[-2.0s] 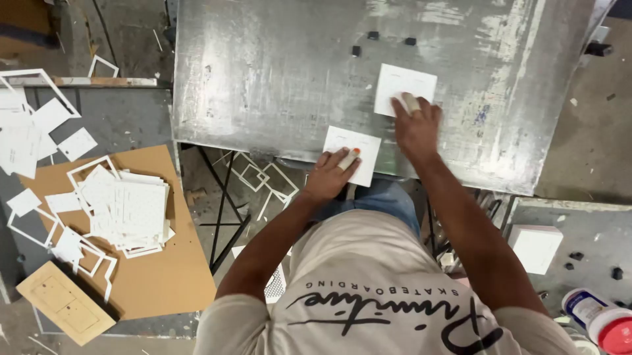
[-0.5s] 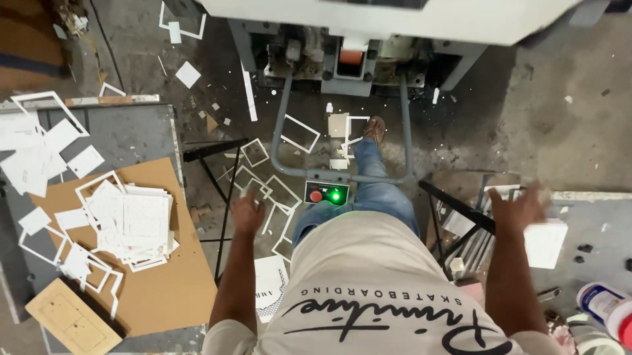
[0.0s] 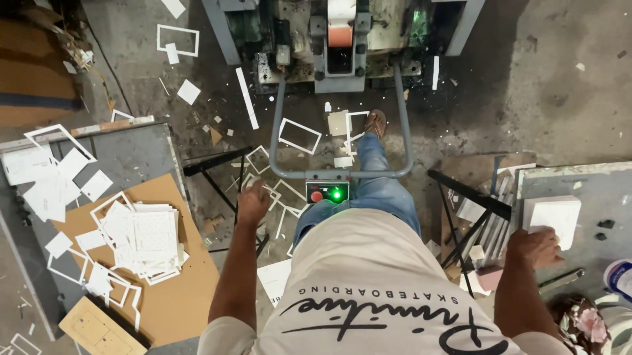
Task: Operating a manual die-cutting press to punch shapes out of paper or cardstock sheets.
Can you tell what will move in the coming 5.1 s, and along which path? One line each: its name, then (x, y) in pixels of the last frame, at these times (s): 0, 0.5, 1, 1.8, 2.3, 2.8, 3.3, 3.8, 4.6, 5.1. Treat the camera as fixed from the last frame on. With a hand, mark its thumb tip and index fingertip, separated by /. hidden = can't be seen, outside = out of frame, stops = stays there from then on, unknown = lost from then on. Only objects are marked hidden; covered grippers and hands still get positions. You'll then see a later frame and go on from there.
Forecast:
white printed card sheet: hidden hidden (348, 20) (264, 145) (128, 230) (139, 235) stops
white printed card sheet: (554, 221) (589, 229) (620, 123) (320, 59) (314, 70) hidden hidden hidden (335, 48) (322, 142)
white printed card sheet: hidden hidden hidden hidden hidden hidden (541, 224) (533, 219) (593, 139) (375, 86)
left hand: (267, 192)/(264, 181) (285, 160)/(286, 145) (376, 59)/(367, 21) (266, 163)/(270, 142) (146, 230)/(125, 225) (208, 209)/(189, 198) (267, 200)/(264, 189) (260, 187)/(257, 176) (364, 79)/(350, 38) (336, 169)/(337, 145)
right hand: (524, 233)/(547, 234) (587, 242)/(582, 248) (614, 157)/(616, 137) (341, 88)/(331, 71) (326, 98)/(331, 63) (433, 64)/(450, 36) (505, 229)/(547, 227) (506, 230)/(531, 225) (598, 170)/(589, 160) (384, 109)/(374, 91)

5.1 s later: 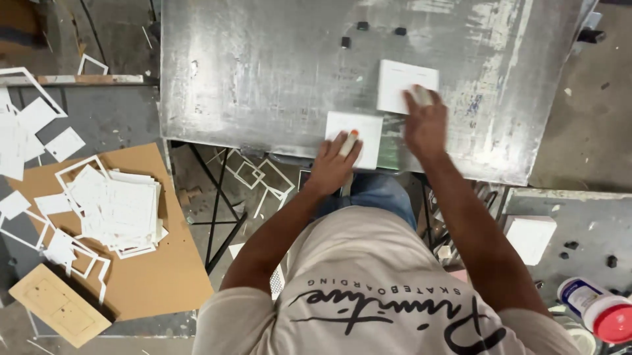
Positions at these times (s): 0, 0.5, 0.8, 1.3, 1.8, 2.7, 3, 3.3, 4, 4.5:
white printed card sheet: (353, 140) (191, 144) (118, 205) (129, 217) (129, 217) (129, 217) (129, 217) (129, 217) (129, 217) hidden
white printed card sheet: (408, 88) (359, 66) (359, 69) hidden hidden hidden (387, 26) (372, 76) (287, 154) (123, 215)
white printed card sheet: hidden hidden hidden hidden (526, 240) (577, 174) (606, 137) (481, 107) (362, 68) (363, 58)
left hand: (354, 168)/(359, 143) (194, 165)/(194, 145) (139, 208)/(117, 204) (189, 196)/(162, 186) (264, 199)/(260, 186) (324, 119)/(330, 101) (401, 63)/(404, 23) (391, 129)/(375, 83) (282, 171)/(290, 152) (132, 217)/(105, 214)
right hand: (413, 112)/(406, 92) (368, 96)/(358, 72) (350, 105)/(362, 67) (466, 72)/(499, 45) (490, 239)/(528, 242) (623, 245)/(619, 243) (598, 180)/(603, 159) (497, 129)/(492, 116) (363, 97)/(359, 79) (349, 92)/(363, 56)

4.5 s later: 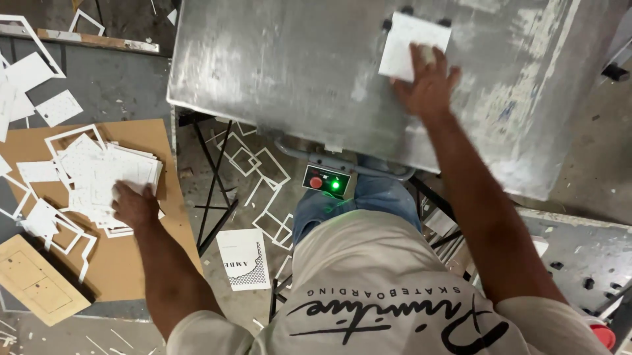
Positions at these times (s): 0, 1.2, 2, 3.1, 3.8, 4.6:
white printed card sheet: (415, 48) hidden hidden (307, 134) (133, 181) (137, 191)
white printed card sheet: hidden (524, 252) outside (412, 60) hidden hidden
left hand: (141, 182)/(112, 176) (272, 166)/(269, 151) unknown
right hand: (393, 82)/(415, 46) (512, 261)/(518, 260) outside/(629, 230) (407, 92)/(402, 71) (469, 27)/outside (491, 264)/(509, 260)

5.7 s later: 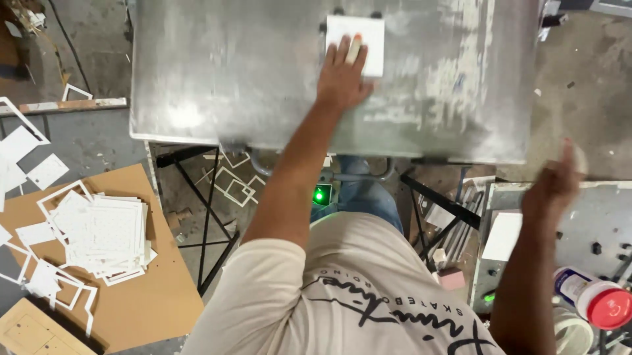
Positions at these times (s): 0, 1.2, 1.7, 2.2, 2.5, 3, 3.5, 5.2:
white printed card sheet: (354, 45) (76, 219) (109, 228) (113, 227) (113, 227) (113, 227) (113, 227) hidden
white printed card sheet: hidden (331, 68) hidden hidden hidden hidden (351, 33) (98, 219)
white printed card sheet: hidden hidden hidden (513, 234) (514, 234) (568, 231) (580, 145) hidden
left hand: (376, 80)/(364, 40) (102, 220)/(87, 213) (145, 218)/(115, 217) (242, 205)/(238, 194) (244, 189)/(241, 178) (266, 155)/(266, 138) (374, 65)/(373, 27) (130, 220)/(94, 218)
right hand: (564, 157)/(560, 149) (340, 101)/(344, 67) (412, 39)/(433, 6) (472, 233)/(519, 238) (493, 243)/(505, 246) (564, 249)/(565, 248) (569, 177)/(577, 168) unknown

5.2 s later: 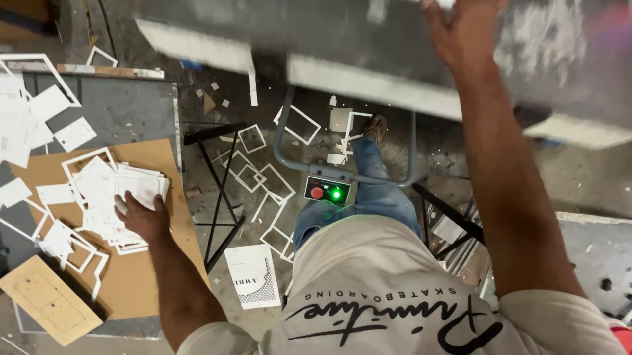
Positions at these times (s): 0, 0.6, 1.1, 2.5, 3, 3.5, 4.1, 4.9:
white printed card sheet: (138, 193) (162, 206) stops
white printed card sheet: hidden hidden hidden (388, 139) (347, 143) (362, 106) (401, 123) (424, 99)
white printed card sheet: hidden (540, 247) (546, 254) (468, 80) (417, 64) (487, 121) stops
left hand: (163, 196)/(129, 190) (266, 185)/(262, 171) (277, 170)/(275, 158) (385, 170)/(394, 144) (339, 164)/(353, 147) (359, 136)/(375, 122) (380, 152)/(403, 145) (392, 132)/(395, 116)

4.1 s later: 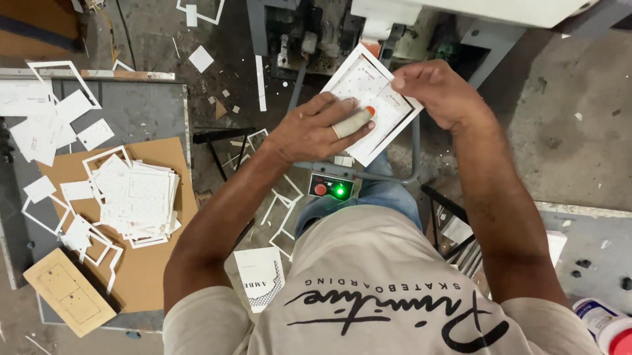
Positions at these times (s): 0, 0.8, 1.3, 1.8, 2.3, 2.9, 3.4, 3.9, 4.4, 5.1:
white printed card sheet: (370, 105) (392, 81) (394, 92) (397, 103) (385, 106) (372, 75) (372, 71) (363, 69) (359, 69) (369, 74)
left hand: (351, 132)/(371, 123) (364, 115)/(368, 101) (365, 117)/(370, 113) (368, 124)/(372, 120) (359, 118)/(360, 122) (346, 103)/(351, 106) (343, 99)/(346, 106) (340, 97)/(345, 100) (335, 96)/(340, 99) (340, 101)/(346, 100)
right hand: (397, 86)/(385, 86) (424, 68)/(423, 68) (427, 80)/(425, 80) (439, 66)/(431, 70) (424, 79)/(427, 71) (450, 92)/(460, 48) (420, 93)/(416, 76) (412, 109)/(416, 105) (404, 113)/(407, 105) (415, 83)/(420, 68)

